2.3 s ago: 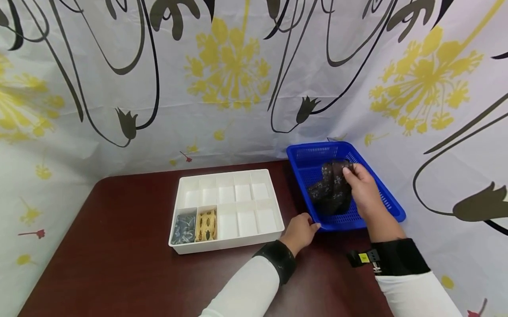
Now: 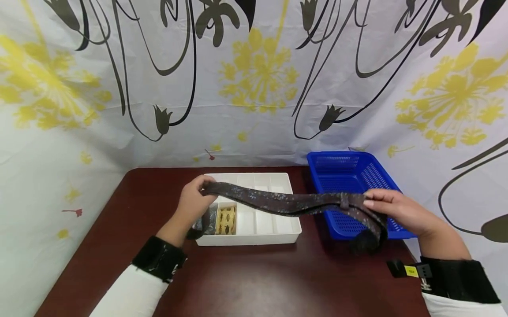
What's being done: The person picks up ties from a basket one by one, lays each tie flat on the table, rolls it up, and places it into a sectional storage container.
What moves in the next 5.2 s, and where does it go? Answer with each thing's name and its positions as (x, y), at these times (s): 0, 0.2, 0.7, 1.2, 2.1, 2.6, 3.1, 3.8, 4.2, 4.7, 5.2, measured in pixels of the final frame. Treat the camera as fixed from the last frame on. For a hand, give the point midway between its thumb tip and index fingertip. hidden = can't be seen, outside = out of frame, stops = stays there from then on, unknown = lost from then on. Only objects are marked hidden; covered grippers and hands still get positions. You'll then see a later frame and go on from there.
dark brown floral tie: (295, 204) (295, 221) (283, 269) (282, 264) (291, 258) (287, 257) (285, 256) (284, 257) (287, 257) (291, 258) (292, 258)
left hand: (220, 189) (215, 209) (224, 270) (224, 268) (223, 260) (174, 257) stops
right hand: (370, 206) (363, 231) (352, 270) (341, 262) (354, 255) (322, 251) (316, 256) (351, 259) (317, 255) (230, 262) (216, 262)

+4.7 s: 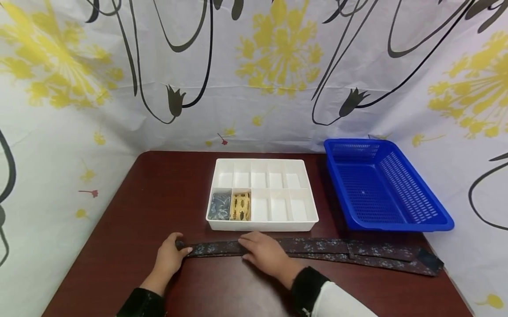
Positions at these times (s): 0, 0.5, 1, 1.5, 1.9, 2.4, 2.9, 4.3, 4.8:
dark brown floral tie: (306, 248) (306, 248) (314, 248) (319, 250) (320, 250) (316, 249) (316, 249) (324, 250) (324, 250)
left hand: (186, 243) (186, 239) (193, 240) (201, 245) (204, 248) (198, 249) (203, 250) (225, 248) (224, 248)
right hand: (244, 249) (229, 248) (218, 253) (219, 249) (213, 242) (212, 246) (214, 247) (233, 244) (228, 241)

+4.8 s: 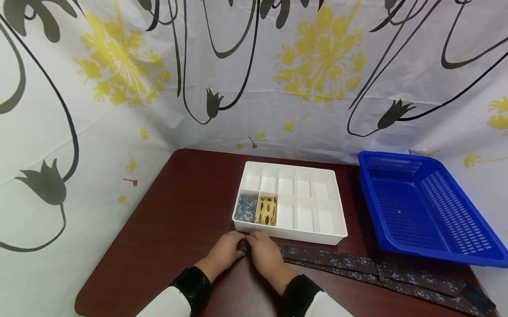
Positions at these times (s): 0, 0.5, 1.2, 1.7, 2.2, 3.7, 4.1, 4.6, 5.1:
dark brown floral tie: (351, 266) (352, 267) (354, 268) (351, 267) (350, 267) (342, 265) stops
left hand: (247, 249) (248, 249) (259, 250) (254, 247) (257, 252) stops
right hand: (251, 242) (250, 249) (256, 250) (255, 246) (256, 249) (259, 249) stops

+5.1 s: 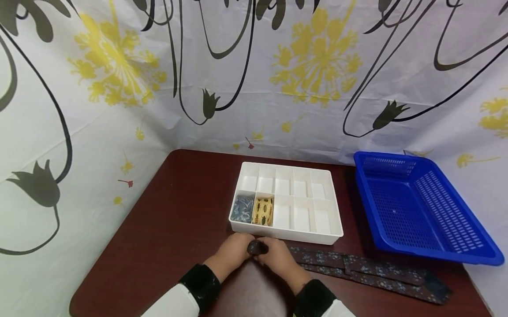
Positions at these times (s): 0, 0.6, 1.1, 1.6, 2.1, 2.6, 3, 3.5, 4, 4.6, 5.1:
dark brown floral tie: (335, 264) (333, 263) (333, 263) (329, 263) (330, 261) (324, 261) (323, 261) (320, 260) (319, 260) (318, 260) (315, 259)

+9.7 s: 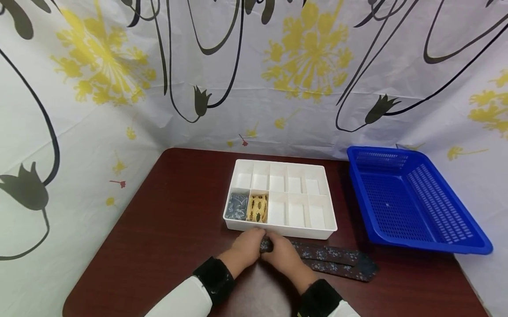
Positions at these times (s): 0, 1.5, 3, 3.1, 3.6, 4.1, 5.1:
dark brown floral tie: (300, 252) (266, 246) (266, 245) (267, 245) (272, 246) (270, 244) (274, 247)

